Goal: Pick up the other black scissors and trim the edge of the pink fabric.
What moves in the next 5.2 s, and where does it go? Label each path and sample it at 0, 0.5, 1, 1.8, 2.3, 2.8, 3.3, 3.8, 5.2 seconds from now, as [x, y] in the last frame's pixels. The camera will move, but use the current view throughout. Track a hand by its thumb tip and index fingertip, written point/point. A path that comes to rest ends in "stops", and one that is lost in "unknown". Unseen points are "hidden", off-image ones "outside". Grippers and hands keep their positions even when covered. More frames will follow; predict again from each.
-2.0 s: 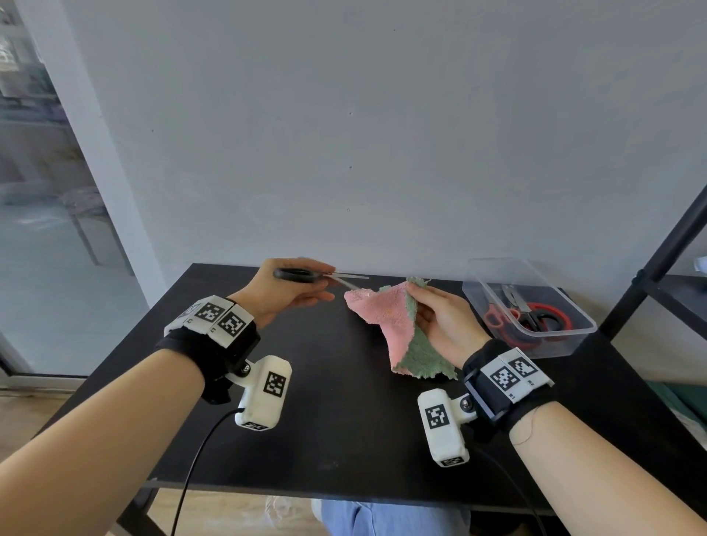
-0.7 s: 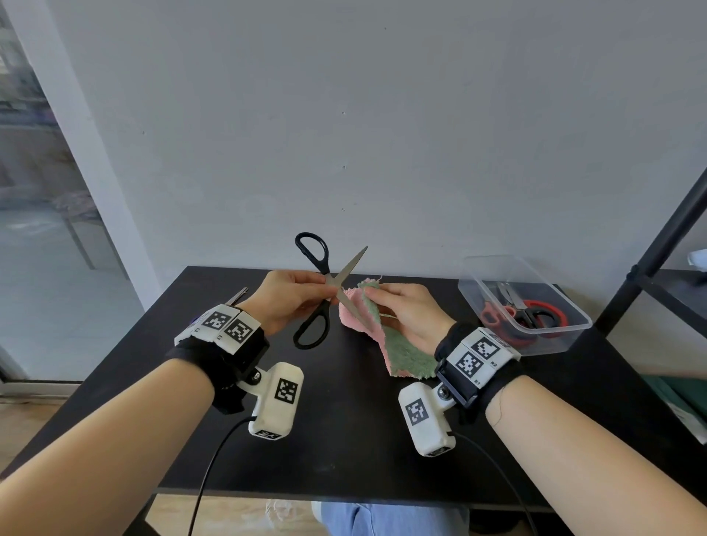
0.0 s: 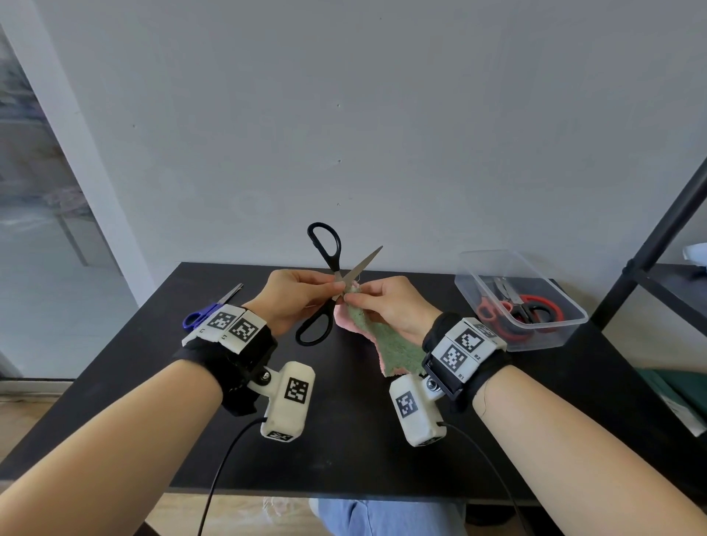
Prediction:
black-handled scissors: [342, 281] [329, 276] [328, 272] [316, 279] [325, 314] [333, 317] [332, 314] [320, 315] [308, 278]
pink and green fabric: [382, 335] [378, 333] [386, 332] [405, 320] [395, 323] [393, 332] [395, 334] [391, 331] [383, 336]
left hand: [343, 288]/[344, 286] [335, 278]/[330, 276] [331, 275]/[327, 274] [317, 282]/[318, 277] [327, 318]/[331, 314] [336, 318]/[336, 314] [334, 317]/[335, 314] [321, 319]/[321, 316] [309, 282]/[309, 266]
right hand: [343, 296]/[342, 303] [349, 297]/[348, 309] [360, 299]/[357, 306] [392, 282]/[389, 287] [361, 286]/[358, 289] [344, 305]/[349, 317] [345, 310]/[347, 319] [359, 309]/[358, 313] [352, 316]/[355, 313]

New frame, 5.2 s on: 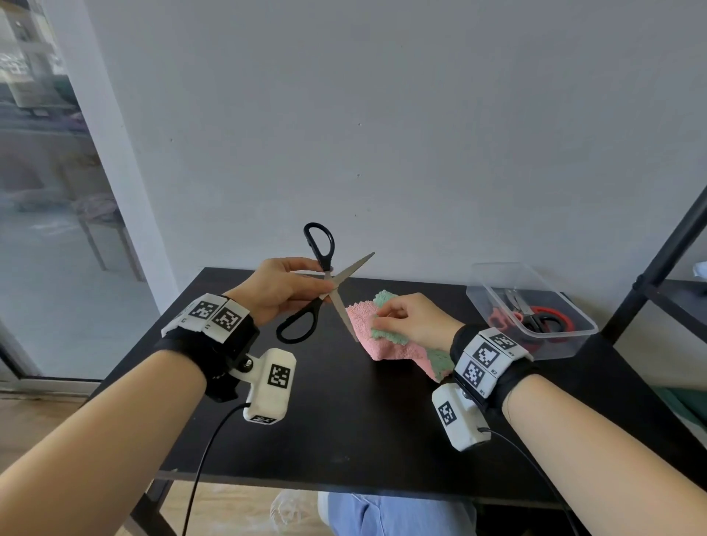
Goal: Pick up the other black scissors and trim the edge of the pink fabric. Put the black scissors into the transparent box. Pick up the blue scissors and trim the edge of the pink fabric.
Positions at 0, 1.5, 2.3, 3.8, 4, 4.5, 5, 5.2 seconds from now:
black-handled scissors: [330, 283] [374, 262] [468, 277] [528, 317] stops
left hand: [331, 287]/[331, 273] [336, 274]/[339, 269] [458, 293]/[449, 288] [486, 297]/[492, 298] [434, 291]/[438, 292] [257, 290]/[264, 293] [206, 317]/[212, 318] [208, 320]/[216, 319]
right hand: [370, 321]/[371, 319] [391, 291]/[388, 292] [488, 291]/[483, 293] [547, 290]/[552, 304] [486, 284]/[491, 299] [312, 289]/[316, 300] [242, 310]/[248, 312] [234, 317]/[246, 317]

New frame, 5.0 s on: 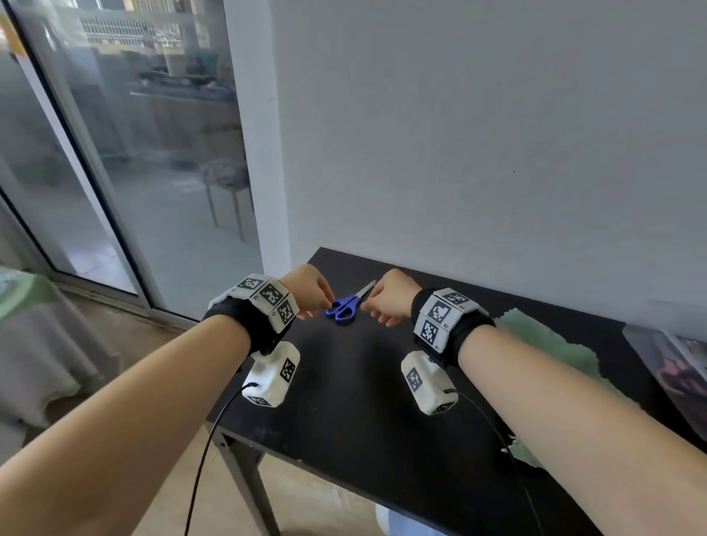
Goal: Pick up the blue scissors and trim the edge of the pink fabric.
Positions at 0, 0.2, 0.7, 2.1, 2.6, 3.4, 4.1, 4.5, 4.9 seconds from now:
pink and green fabric: [552, 359] [552, 359] [552, 359] [552, 359] [552, 359] [552, 359] [552, 359] [541, 375] [531, 363]
blue-handled scissors: [351, 302] [351, 302] [351, 306] [530, 308] [534, 303] [520, 303] [477, 325] [473, 360] [472, 369]
left hand: [329, 304]/[333, 306] [328, 306]/[334, 305] [337, 314]/[338, 309] [509, 342]/[510, 332] [495, 314]/[500, 306] [526, 307]/[516, 306] [484, 328]/[477, 320] [487, 372]/[474, 355] [484, 378]/[471, 364]
right hand: [363, 303]/[368, 306] [352, 308]/[362, 309] [354, 311]/[360, 316] [532, 346]/[528, 333] [539, 350]/[533, 334] [529, 353]/[520, 336] [523, 407]/[536, 408] [515, 461]/[523, 438] [532, 408]/[532, 414]

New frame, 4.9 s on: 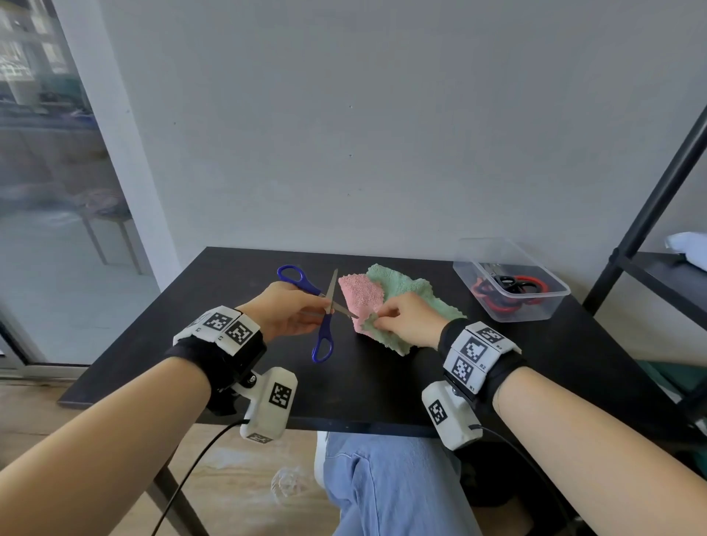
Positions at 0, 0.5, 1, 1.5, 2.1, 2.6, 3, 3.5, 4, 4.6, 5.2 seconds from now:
pink and green fabric: [384, 298] [384, 302] [389, 312] [390, 313] [392, 312] [391, 311] [392, 311] [391, 313] [386, 311] [385, 305] [386, 312]
blue-handled scissors: [328, 304] [348, 298] [359, 297] [362, 292] [363, 286] [359, 285] [361, 285] [360, 287] [353, 282] [340, 271] [351, 285]
left hand: [331, 304]/[327, 300] [353, 300]/[351, 300] [362, 299]/[359, 299] [365, 292]/[360, 292] [362, 286]/[359, 289] [359, 284]/[356, 286] [359, 284]/[356, 285] [359, 285]/[356, 287] [352, 282]/[349, 283] [335, 271]/[338, 272] [352, 286]/[347, 288]
right hand: [373, 320]/[378, 328] [380, 293]/[382, 308] [366, 295]/[362, 298] [371, 295]/[368, 303] [371, 292]/[372, 302] [371, 290]/[376, 304] [375, 293]/[374, 299] [379, 293]/[378, 295] [374, 285]/[380, 305] [377, 276]/[372, 280] [357, 286]/[356, 284]

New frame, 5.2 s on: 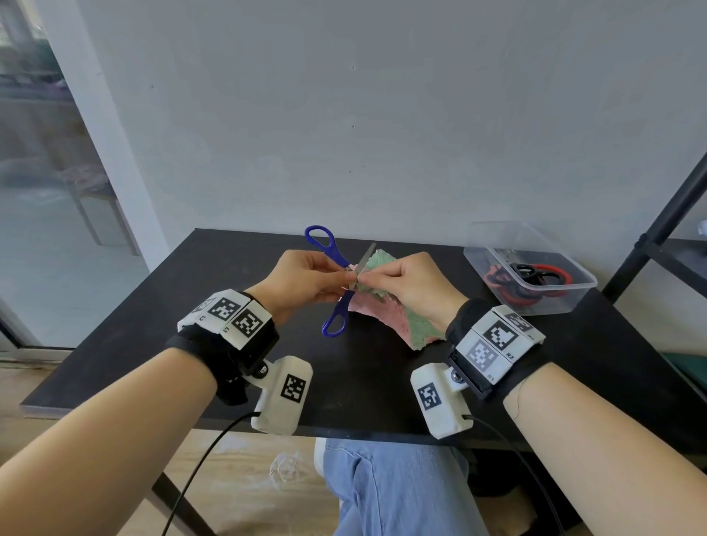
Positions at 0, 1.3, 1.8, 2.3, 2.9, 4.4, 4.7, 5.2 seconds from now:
pink and green fabric: [392, 305] [388, 309] [385, 310] [389, 307] [386, 303] [376, 308] [377, 311] [376, 315]
blue-handled scissors: [353, 275] [350, 274] [349, 276] [349, 268] [347, 265] [345, 253] [346, 256] [341, 260]
left hand: [355, 275]/[349, 278] [349, 274]/[345, 271] [347, 277]/[344, 275] [347, 269]/[344, 268] [344, 265]/[344, 268] [339, 257]/[341, 256] [340, 260]/[342, 260] [336, 262]/[337, 263]
right hand: [360, 276]/[358, 273] [369, 288]/[368, 292] [372, 290]/[370, 287] [377, 276]/[376, 282] [376, 270]/[370, 275] [363, 259]/[355, 265] [366, 264]/[362, 274] [367, 269]/[365, 276]

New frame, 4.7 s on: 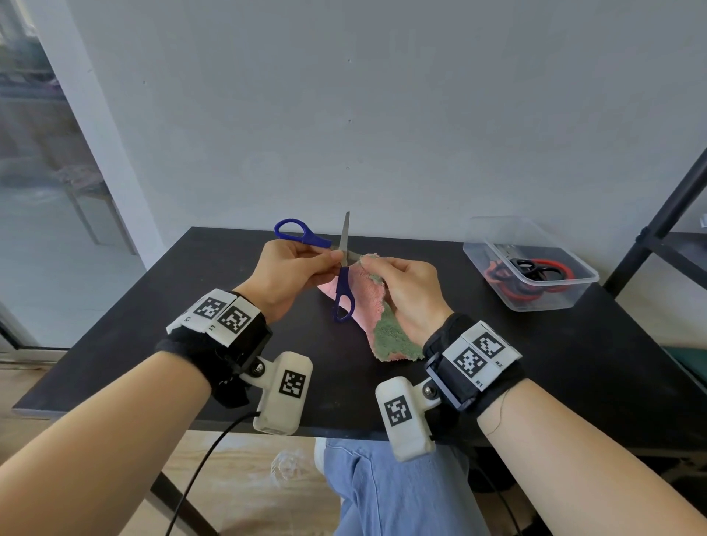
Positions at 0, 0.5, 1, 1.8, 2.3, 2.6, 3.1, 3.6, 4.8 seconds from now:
pink and green fabric: [374, 308] [374, 313] [378, 312] [375, 324] [370, 324] [370, 320] [383, 305] [383, 298] [375, 314]
blue-handled scissors: [342, 253] [338, 257] [342, 255] [331, 275] [331, 278] [321, 274] [322, 261] [335, 270] [343, 271]
left hand: [337, 257]/[339, 257] [333, 259]/[334, 260] [336, 257]/[338, 258] [330, 275]/[327, 272] [331, 280]/[325, 276] [324, 274]/[319, 270] [319, 260]/[326, 261] [333, 271]/[336, 269] [345, 268]/[345, 273]
right hand: [363, 261]/[359, 271] [364, 266]/[363, 273] [370, 265]/[367, 267] [357, 292]/[361, 296] [361, 294]/[358, 301] [379, 290]/[379, 303] [382, 258]/[375, 262] [378, 255]/[372, 250] [358, 271]/[349, 272]

